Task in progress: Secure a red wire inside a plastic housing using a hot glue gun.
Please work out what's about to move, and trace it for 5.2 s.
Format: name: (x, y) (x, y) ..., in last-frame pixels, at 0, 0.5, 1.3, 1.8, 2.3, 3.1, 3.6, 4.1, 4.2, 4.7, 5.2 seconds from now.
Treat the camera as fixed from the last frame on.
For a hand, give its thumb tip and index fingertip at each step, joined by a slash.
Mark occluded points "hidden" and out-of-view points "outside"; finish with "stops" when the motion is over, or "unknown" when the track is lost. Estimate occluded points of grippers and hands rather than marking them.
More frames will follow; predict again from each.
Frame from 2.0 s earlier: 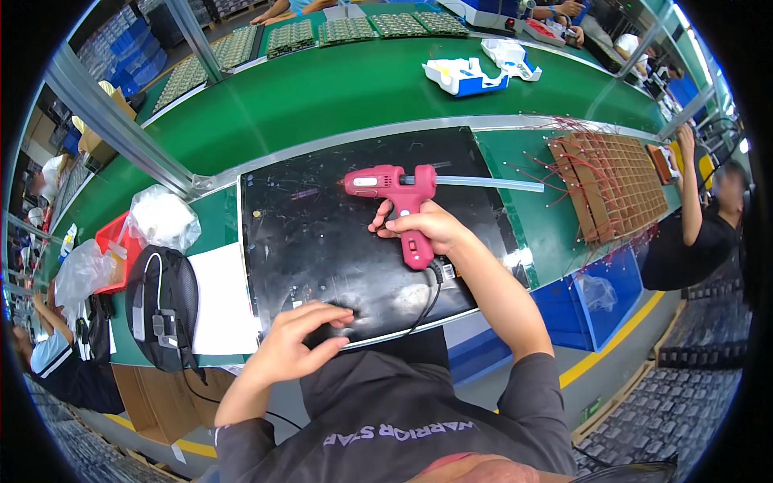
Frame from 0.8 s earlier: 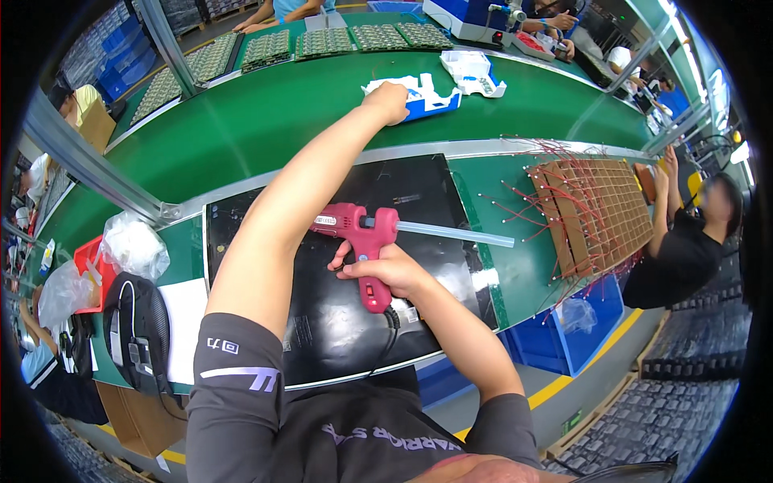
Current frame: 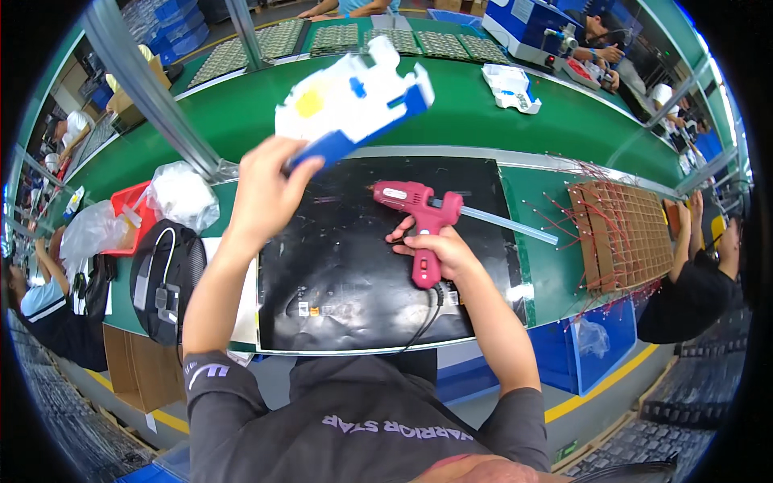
pink hot glue gun: (425, 215) (450, 206) (449, 207) (447, 202) (418, 250) (394, 274) stops
white and blue plastic housing with red wire: (355, 105) (326, 265) (356, 273) (360, 272) (353, 278) (347, 285) stops
left hand: (317, 162)/(307, 147) (302, 325)/(298, 311) (328, 328)/(326, 307) (309, 238)/(307, 224) (325, 229)/(328, 230) (324, 234)/(329, 236) (323, 235)/(328, 237) (322, 236)/(328, 237) (323, 235)/(328, 237) (321, 236)/(325, 238) (319, 235)/(323, 241)
right hand: (409, 240)/(404, 225) (437, 231)/(434, 215) (434, 230)/(431, 215) (439, 237)/(434, 219) (408, 299)/(401, 281) (388, 315)/(384, 307) stops

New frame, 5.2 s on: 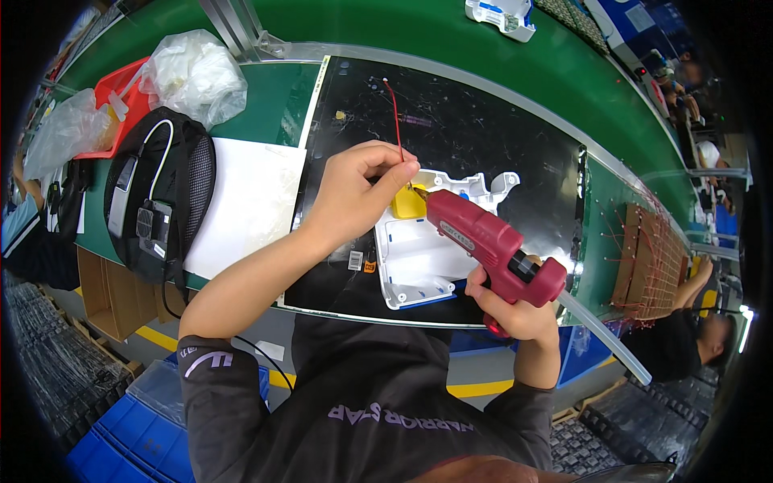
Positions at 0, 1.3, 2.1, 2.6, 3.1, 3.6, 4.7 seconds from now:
pink hot glue gun: (495, 250) (497, 249) (501, 246) (503, 254) (514, 260) stops
right hand: (477, 294)/(477, 285) (479, 295)/(477, 284) (478, 290)/(481, 281) (481, 297)/(483, 288) (492, 310)/(492, 292) stops

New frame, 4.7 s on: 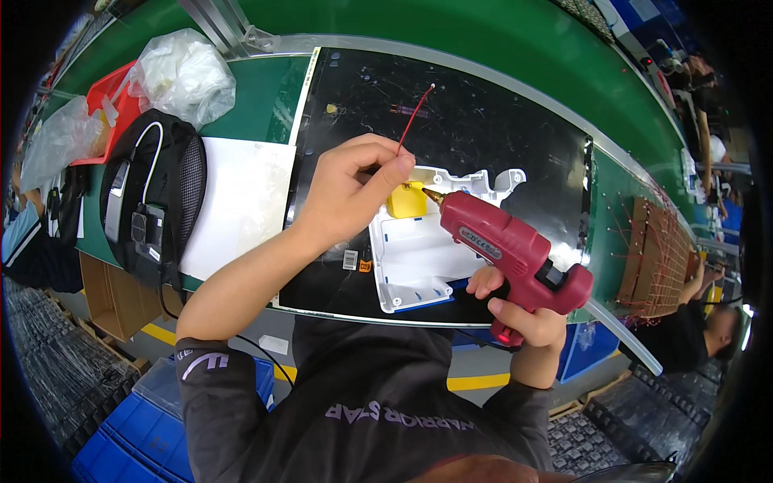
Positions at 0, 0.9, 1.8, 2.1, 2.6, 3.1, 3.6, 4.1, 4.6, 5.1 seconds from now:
pink hot glue gun: (513, 255) (522, 253) (585, 235) (581, 221) (554, 209) (549, 212) (551, 212) (548, 202) (540, 190) (542, 194)
white and blue plastic housing with red wire: (428, 242) (428, 224) (424, 132) (429, 59) (429, 14) (419, 6) outside stops
left hand: (408, 166)/(405, 171) (401, 154)/(410, 148) (394, 68)/(405, 72) outside/(404, 1) outside (399, 8)/outside (369, 21)/outside (400, 212)/(404, 202) (418, 222)/(420, 215) (415, 225)/(417, 218)
right hand: (491, 307)/(491, 291) (500, 302)/(501, 283) (565, 282)/(561, 255) (567, 260)/(561, 235) (543, 246)/(536, 226) (538, 245)/(535, 227) (534, 242)/(530, 226) (533, 237)/(528, 217) (528, 219)/(520, 201) (525, 220)/(522, 203)

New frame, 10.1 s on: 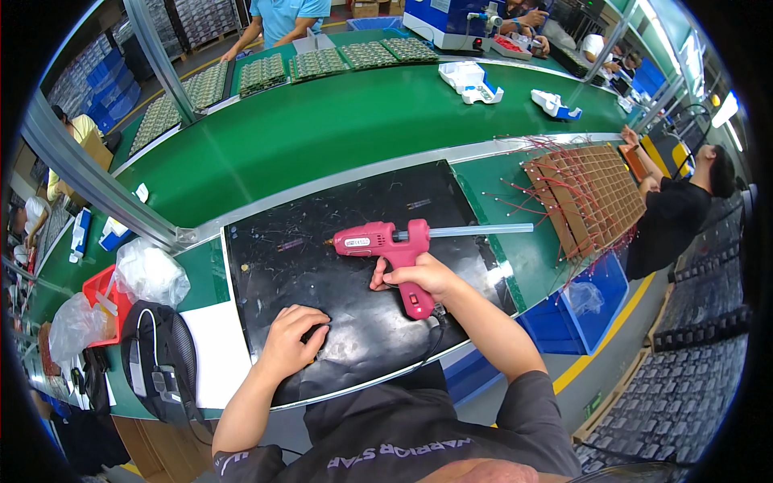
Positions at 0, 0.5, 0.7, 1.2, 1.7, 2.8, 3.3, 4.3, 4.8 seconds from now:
left hand: (325, 329)/(325, 323) (325, 330)/(325, 324) (326, 330)/(325, 323) (324, 330)/(325, 323) (323, 332)/(323, 326) (320, 321)/(319, 303) (311, 313)/(306, 294) stops

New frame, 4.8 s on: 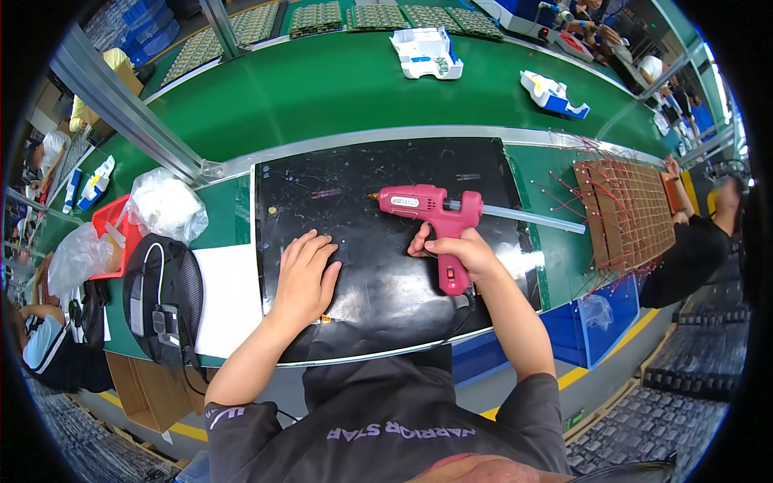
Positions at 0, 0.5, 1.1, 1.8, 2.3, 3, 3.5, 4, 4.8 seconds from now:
left hand: (334, 267)/(333, 248) (334, 266)/(333, 245) (334, 267)/(333, 246) (336, 268)/(334, 246) (334, 266)/(332, 240) (327, 263)/(328, 253) (317, 248)/(315, 238) (325, 244)/(322, 241) (286, 235)/(277, 205)

